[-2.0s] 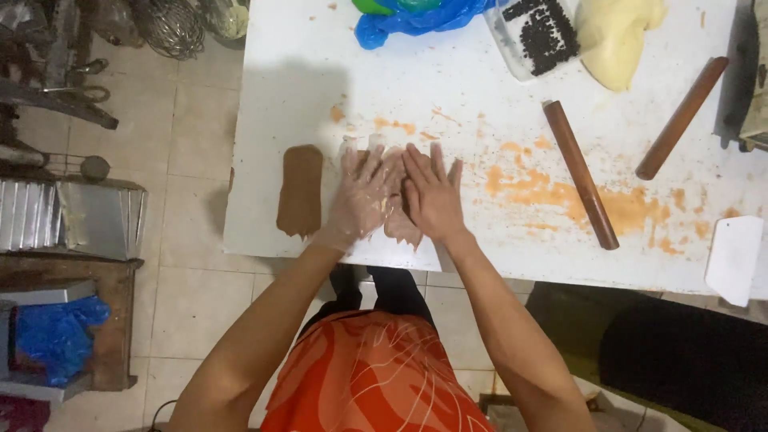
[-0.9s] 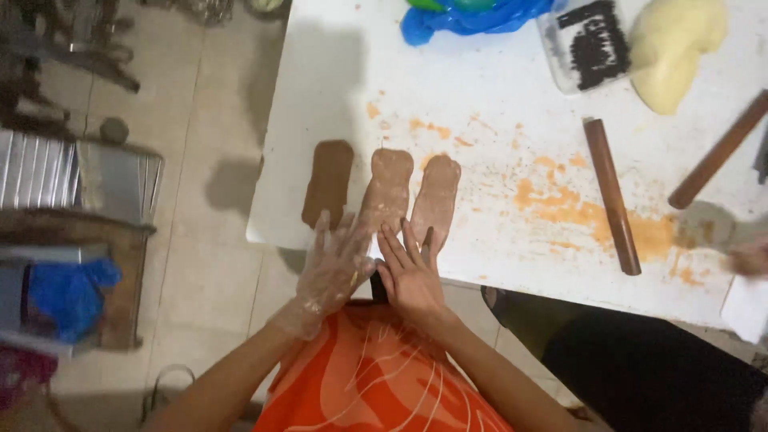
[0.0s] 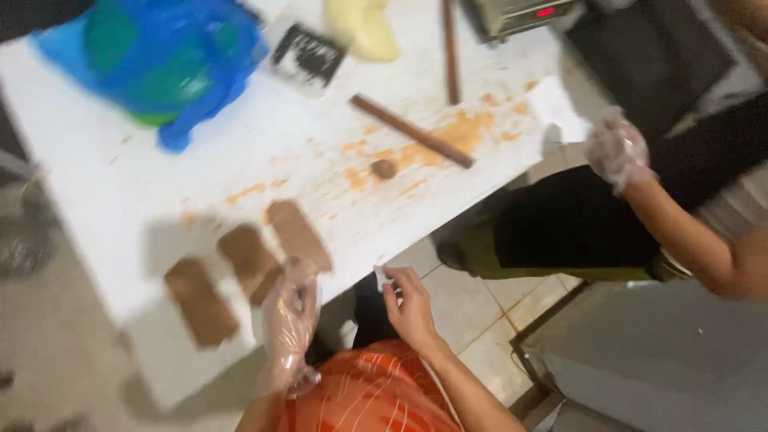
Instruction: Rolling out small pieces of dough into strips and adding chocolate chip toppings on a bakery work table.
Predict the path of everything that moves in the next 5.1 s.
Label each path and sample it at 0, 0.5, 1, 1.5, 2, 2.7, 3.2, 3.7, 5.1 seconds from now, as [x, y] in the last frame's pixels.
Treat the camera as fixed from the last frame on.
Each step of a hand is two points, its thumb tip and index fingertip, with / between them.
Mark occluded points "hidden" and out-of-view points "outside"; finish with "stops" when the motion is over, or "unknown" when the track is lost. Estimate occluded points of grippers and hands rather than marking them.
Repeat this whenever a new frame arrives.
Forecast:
small brown dough ball: [384, 169] [385, 168] [382, 195] [354, 230] [348, 228] [349, 238] [354, 230] [352, 233] [371, 210]
brown dough piece: hidden hidden hidden [606, 44] [606, 44] [606, 44] outside outside hidden
left hand: [314, 288]/[306, 264] [386, 172]/[391, 169] [391, 201]/[384, 175] [364, 234]/[348, 235] [370, 240]/[336, 229] [362, 243]/[342, 242] [366, 234]/[345, 209] [362, 229]/[342, 220] [370, 212]/[363, 209]
right hand: [386, 286]/[381, 271] [464, 233]/[450, 213] [461, 206]/[442, 188] [495, 201]/[512, 165] [412, 262]/[409, 242] [515, 159]/[529, 145] [504, 110]/[520, 98] [523, 37]/[524, 39] [374, 211]/[369, 201]

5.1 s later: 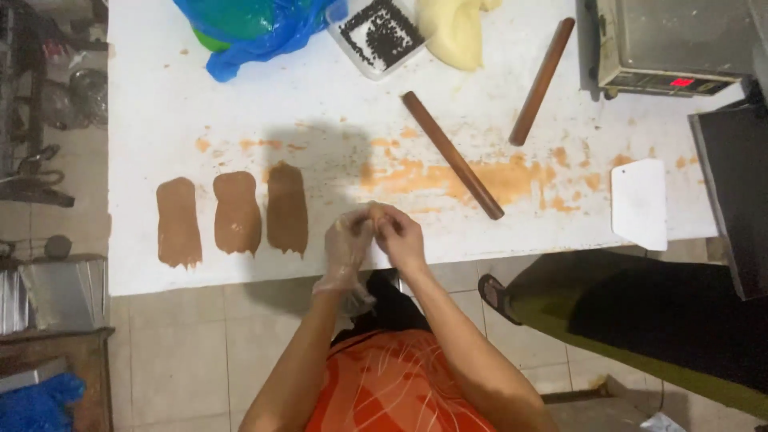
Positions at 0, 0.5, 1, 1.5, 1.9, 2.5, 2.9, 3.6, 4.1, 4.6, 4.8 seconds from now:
wooden rolling pin: [452, 155] [452, 155] [428, 151] [414, 160] stops
small brown dough ball: [376, 216] [367, 215] [356, 205] stops
brown dough piece: hidden hidden hidden hidden hidden [470, 177] [470, 177] [483, 171] [515, 167] [507, 165] [503, 158]
left hand: [369, 218]/[366, 212] [382, 223]/[363, 213] [359, 220]/[345, 200] [281, 208]/[268, 174] [228, 205]/[221, 160] [151, 236]/[149, 196] [95, 201]/[101, 184] [293, 199]/[290, 178] [338, 185]/[328, 159] [321, 186]/[303, 156] [322, 185]/[304, 156]
right hand: [378, 219]/[380, 206] [409, 218]/[416, 196] [429, 188]/[444, 169] [283, 200]/[286, 170] [260, 202]/[271, 171] [143, 216]/[170, 183] [432, 225]/[448, 215] [485, 175]/[486, 180] [502, 173]/[532, 163] [493, 170]/[526, 159] [483, 176]/[504, 155]

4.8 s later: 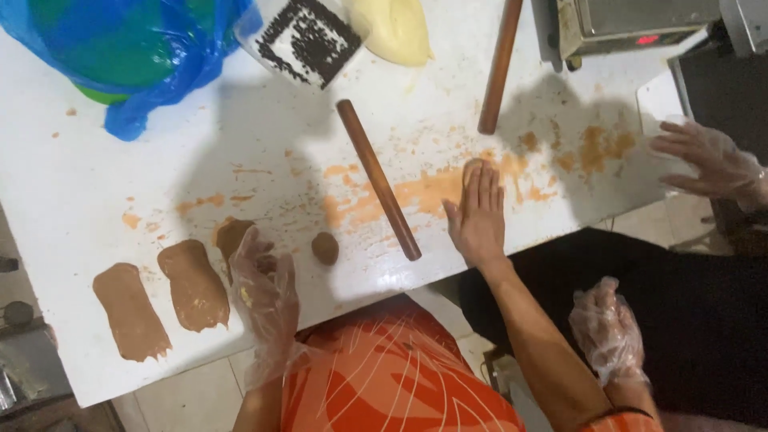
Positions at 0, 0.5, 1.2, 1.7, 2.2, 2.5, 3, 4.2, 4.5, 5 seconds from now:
wooden rolling pin: [502, 60] [502, 60] [540, 89] [437, 319] stops
left hand: [285, 258]/[255, 233] [294, 257]/[265, 233] [276, 287]/[277, 292] [342, 290]/[327, 254] [325, 239]/[322, 234] [323, 278]/[311, 250] [345, 281]/[331, 252] [336, 291]/[316, 258] [346, 289]/[322, 258] [347, 287]/[323, 258]
right hand: [458, 197]/[477, 166] [457, 206]/[480, 175] [534, 149]/[576, 143] [374, 224]/[395, 200] [328, 237]/[331, 221] [359, 261]/[367, 241] [356, 263]/[361, 249] stops

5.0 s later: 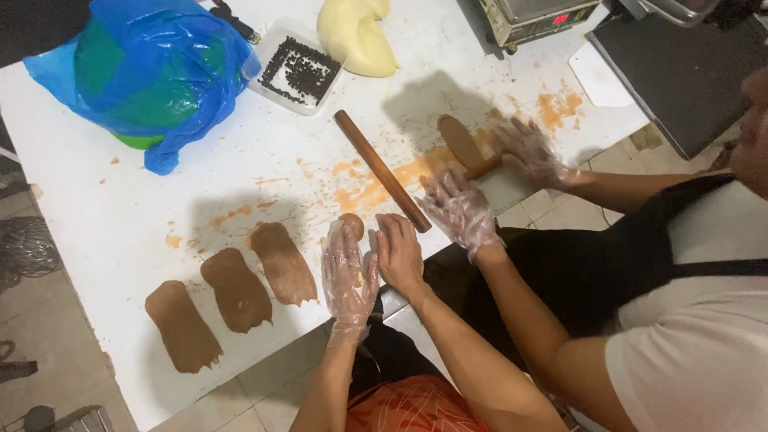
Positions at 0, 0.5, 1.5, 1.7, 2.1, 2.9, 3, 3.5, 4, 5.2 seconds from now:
wooden rolling pin: [482, 168] [482, 168] [482, 168] [482, 168] [482, 168] [483, 173] [485, 169] [473, 130] [457, 97] [461, 107]
left hand: [376, 252]/[350, 227] [376, 252]/[349, 225] [372, 252]/[346, 225] [372, 248]/[345, 221] [377, 251]/[351, 225] [439, 198]/[443, 197] [442, 197]/[445, 192] [444, 163]/[426, 141] [440, 127]/[415, 106] [442, 122]/[416, 100]
right hand: [378, 232]/[379, 219] [379, 233]/[379, 220] [387, 226]/[387, 213] [449, 209]/[475, 189] [477, 237]/[513, 212] [441, 320]/[438, 310] [442, 317]/[439, 305] [487, 125]/[488, 118] [464, 100]/[460, 83] [474, 104]/[473, 90]

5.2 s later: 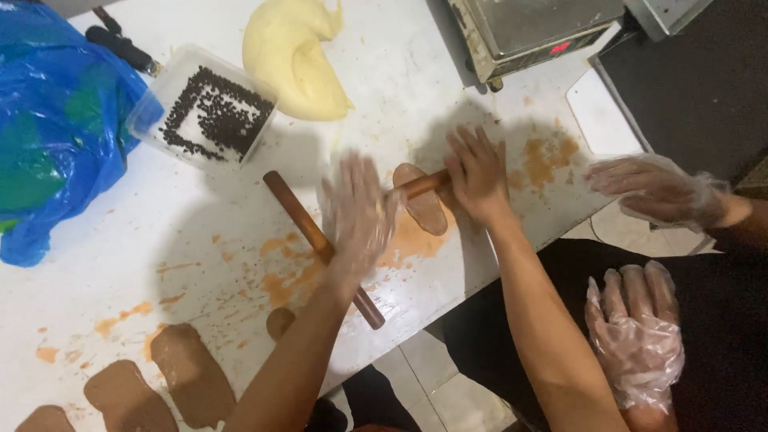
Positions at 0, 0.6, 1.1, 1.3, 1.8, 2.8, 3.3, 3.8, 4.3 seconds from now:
wooden rolling pin: [422, 185] [442, 225] [458, 263] [494, 248] [436, 221] [417, 151] [422, 175] [448, 232] [459, 285]
left hand: [400, 197]/[368, 163] [414, 216]/[384, 186] [423, 278]/[416, 256] [435, 261]/[429, 246] [416, 234]/[384, 204] [391, 188]/[365, 153] [407, 177]/[378, 140] [433, 255]/[402, 219] [460, 383]/[447, 331]
right hand: [445, 162]/[446, 141] [451, 189]/[448, 165] [476, 252]/[478, 224] [518, 241]/[531, 213] [452, 204]/[453, 179] [432, 154]/[426, 124] [430, 153]/[424, 130] [466, 234]/[462, 202] [492, 264]/[479, 250]

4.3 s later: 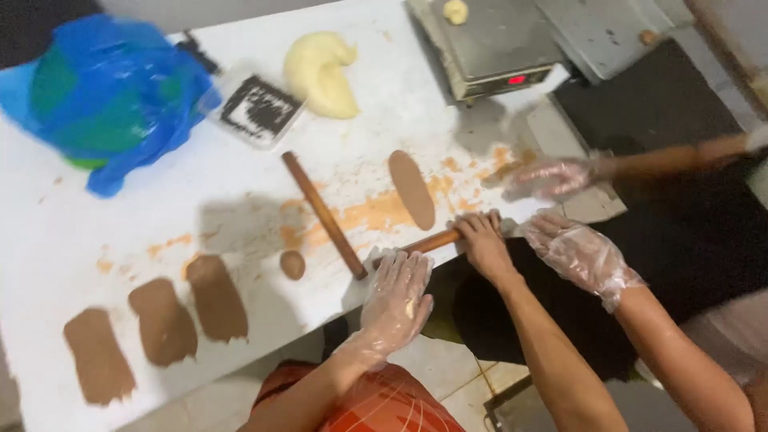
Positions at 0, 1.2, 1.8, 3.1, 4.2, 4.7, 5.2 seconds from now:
wooden rolling pin: [434, 241] [473, 164] stops
small brown dough ball: [292, 264] [317, 258] [319, 158] stops
brown dough piece: [412, 190] [412, 190] [412, 190] [386, 303] [261, 267] [267, 270] [276, 275]
left hand: [430, 300]/[421, 259] [332, 260]/[322, 238] [364, 165]/[361, 158] [360, 306]/[351, 302] [284, 327]/[274, 305] [291, 346]/[288, 326] [255, 247]/[254, 255]
right hand: [465, 240]/[454, 228] [367, 202]/[371, 183] [413, 161]/[412, 155] [407, 300]/[406, 290] [288, 324]/[276, 299] [291, 341]/[279, 317] [261, 253]/[262, 244]

